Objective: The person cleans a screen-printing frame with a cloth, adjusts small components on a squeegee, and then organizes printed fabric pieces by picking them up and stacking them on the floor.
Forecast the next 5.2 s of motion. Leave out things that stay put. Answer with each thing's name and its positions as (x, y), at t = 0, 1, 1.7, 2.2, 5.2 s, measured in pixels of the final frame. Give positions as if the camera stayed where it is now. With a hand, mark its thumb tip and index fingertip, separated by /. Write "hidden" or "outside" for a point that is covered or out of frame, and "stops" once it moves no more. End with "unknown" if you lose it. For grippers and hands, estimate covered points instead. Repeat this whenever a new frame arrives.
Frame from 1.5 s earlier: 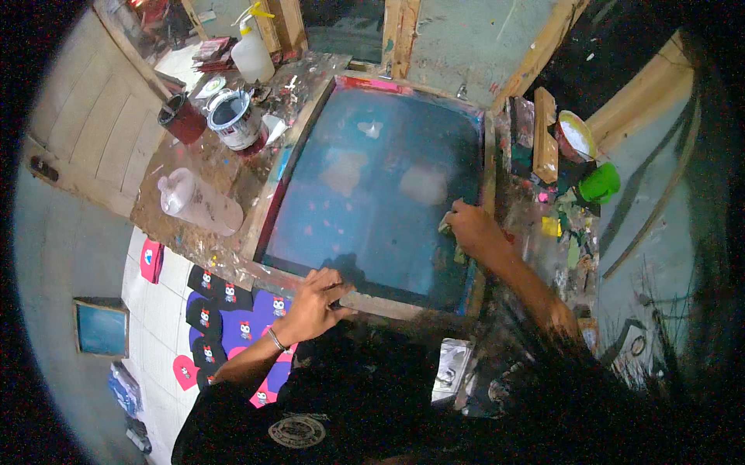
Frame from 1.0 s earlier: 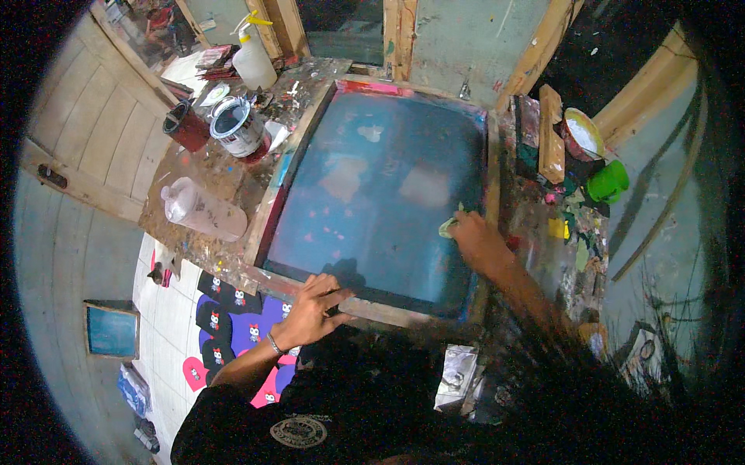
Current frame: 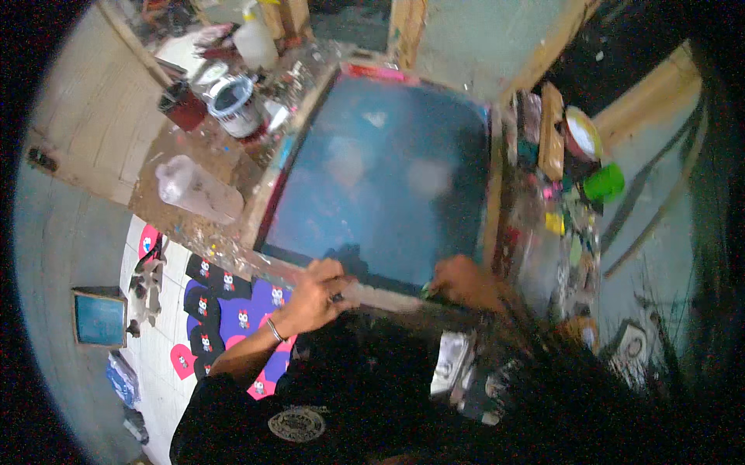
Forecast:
wooden screen-printing frame with blue mesh: (378, 186) (375, 184) outside outside (408, 156)
light green wiping cloth: (430, 289) (536, 315) (549, 105) outside (392, 315)
left hand: (352, 306)/(353, 283) (344, 300)/(350, 267) outside outside (344, 259)/(334, 208)
right hand: (447, 273)/(433, 270) (527, 294)/(527, 278) (541, 106)/(552, 95) (516, 16)/outside (396, 324)/(394, 310)

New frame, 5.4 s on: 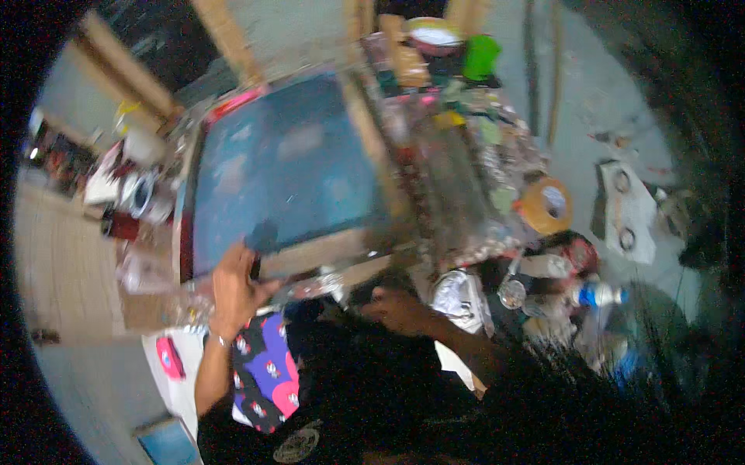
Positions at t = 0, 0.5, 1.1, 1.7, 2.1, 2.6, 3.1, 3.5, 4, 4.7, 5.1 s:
light green wiping cloth: (359, 302) (436, 230) (387, 145) stops
small squeegee with orange blade: hidden (535, 145) hidden hidden (534, 152) (544, 151) (496, 215) (485, 248) (491, 256) stops
small gray-green fabric scrap: hidden (464, 107) (470, 92) (518, 96) (589, 169) (585, 167) (522, 231) (512, 252) (507, 257) (497, 250) (502, 263)
left hand: (274, 283)/(254, 259) (294, 293)/(280, 277) (287, 289)/(277, 271) (486, 159)/(483, 144) (532, 171)/(522, 141) (530, 168)/(537, 134) (479, 243)/(482, 207) (461, 273)/(469, 242) (460, 272)/(471, 231) (461, 270)/(472, 231) (452, 269)/(474, 232)
right hand: (372, 314)/(361, 308) (441, 231)/(443, 214) (470, 94)/(477, 93) (525, 98)/(522, 99) (596, 173)/(593, 174) (592, 174)/(591, 169) (527, 242)/(528, 228) (502, 260)/(508, 241) (486, 273)/(493, 261) (487, 260)/(487, 247) (495, 265)/(493, 251)

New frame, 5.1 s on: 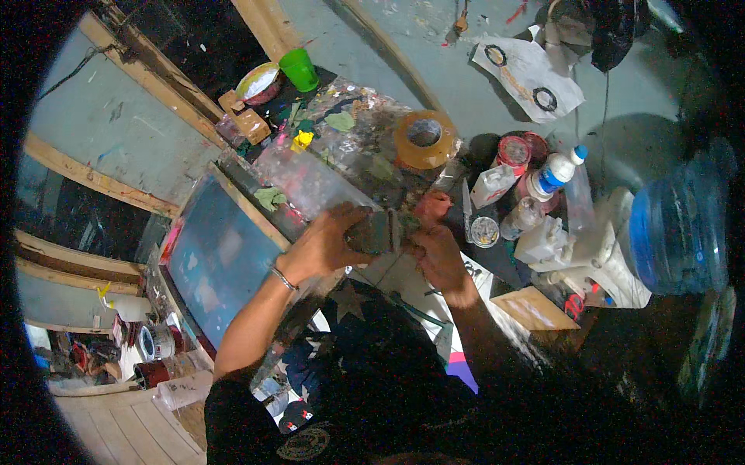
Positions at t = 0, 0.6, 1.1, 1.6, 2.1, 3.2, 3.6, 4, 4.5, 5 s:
small squeegee with orange blade: (377, 231) (374, 225) (376, 231) (390, 245) (386, 248) (392, 232) (394, 238) (391, 234) (375, 228) (377, 243)
small gray-green fabric scrap: (407, 223) (413, 263) (428, 239) (427, 232) (399, 221) (433, 262) (422, 232) (413, 250) (438, 240) (415, 192)
left hand: (368, 259)/(366, 215) (368, 251)/(366, 205) (370, 258)/(366, 213) (385, 270)/(385, 223) (387, 274)/(383, 228) (386, 256)/(389, 212) (385, 265)/(392, 221) (384, 260)/(390, 216) (384, 245)/(384, 225) (371, 233)/(393, 221)
right hand: (411, 227)/(402, 216) (435, 264)/(426, 255) (441, 245)/(428, 228) (444, 234)/(430, 216) (437, 244)/(415, 223) (445, 273)/(431, 262) (441, 235)/(429, 219) (426, 246)/(414, 235) (452, 244)/(445, 228) (427, 211)/(424, 196)

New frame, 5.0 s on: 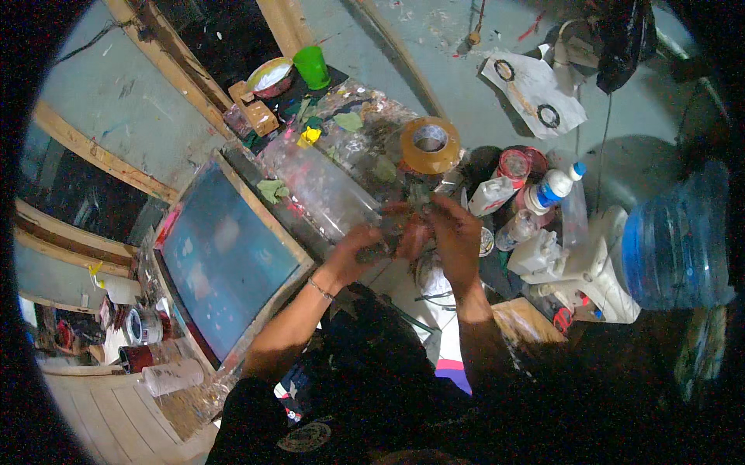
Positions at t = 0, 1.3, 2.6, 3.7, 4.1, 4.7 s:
small squeegee with orange blade: (378, 242) (396, 230) (396, 235) outside (263, 445) (230, 349)
small gray-green fabric scrap: (419, 195) (416, 207) (417, 245) (290, 387) (321, 331) hidden
left hand: (374, 231)/(395, 222) (397, 256)/(389, 209) (389, 259)/(385, 216) outside (277, 443)/(257, 444) (249, 359)/(225, 334)
right hand: (430, 215)/(427, 200) (430, 218)/(426, 206) (428, 242)/(418, 231) (299, 384)/(294, 384) (321, 334)/(321, 332) (384, 110)/(380, 104)

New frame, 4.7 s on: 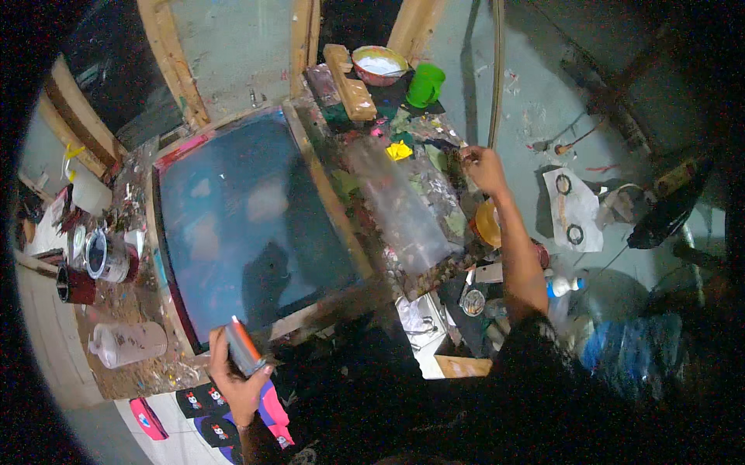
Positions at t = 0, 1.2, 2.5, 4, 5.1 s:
small squeegee with orange blade: (243, 348) (490, 227) (496, 238) stops
small pale green fabric scrap: (438, 158) (537, 230) (525, 248) (509, 231) (487, 260)
left hand: (273, 367)/(235, 325) (480, 242)/(493, 207) (481, 245)/(500, 219) (483, 231)/(489, 217) (491, 221)/(492, 212)
right hand: (466, 163)/(463, 155) (539, 226)/(540, 222) (525, 255)/(524, 250) (510, 238)/(513, 230) (498, 264)/(495, 255)

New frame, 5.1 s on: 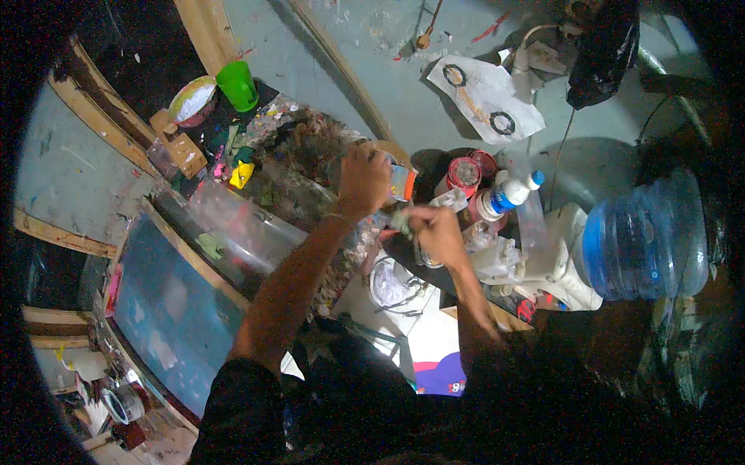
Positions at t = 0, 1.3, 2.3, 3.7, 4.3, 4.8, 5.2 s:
small squeegee with orange blade: (400, 183) (398, 182) (301, 123) (263, 164) stops
small pale green fabric scrap: (400, 220) (419, 169) (439, 255) (307, 103) hidden hidden hidden
dark fabric scrap: hidden hidden hidden (301, 125) (300, 119) (299, 123) (265, 103)
left hand: (387, 171)/(383, 160) (384, 166)/(378, 161) (304, 142)/(298, 141) (251, 381)/(238, 375) (250, 387)/(235, 379) (247, 384)/(235, 377) (241, 386)/(228, 378)
right hand: (420, 214)/(413, 205) (423, 171)/(420, 169) (441, 263)/(438, 257) (314, 100)/(307, 100) (303, 123)/(305, 115) (317, 128)/(314, 120) (280, 117)/(276, 110)

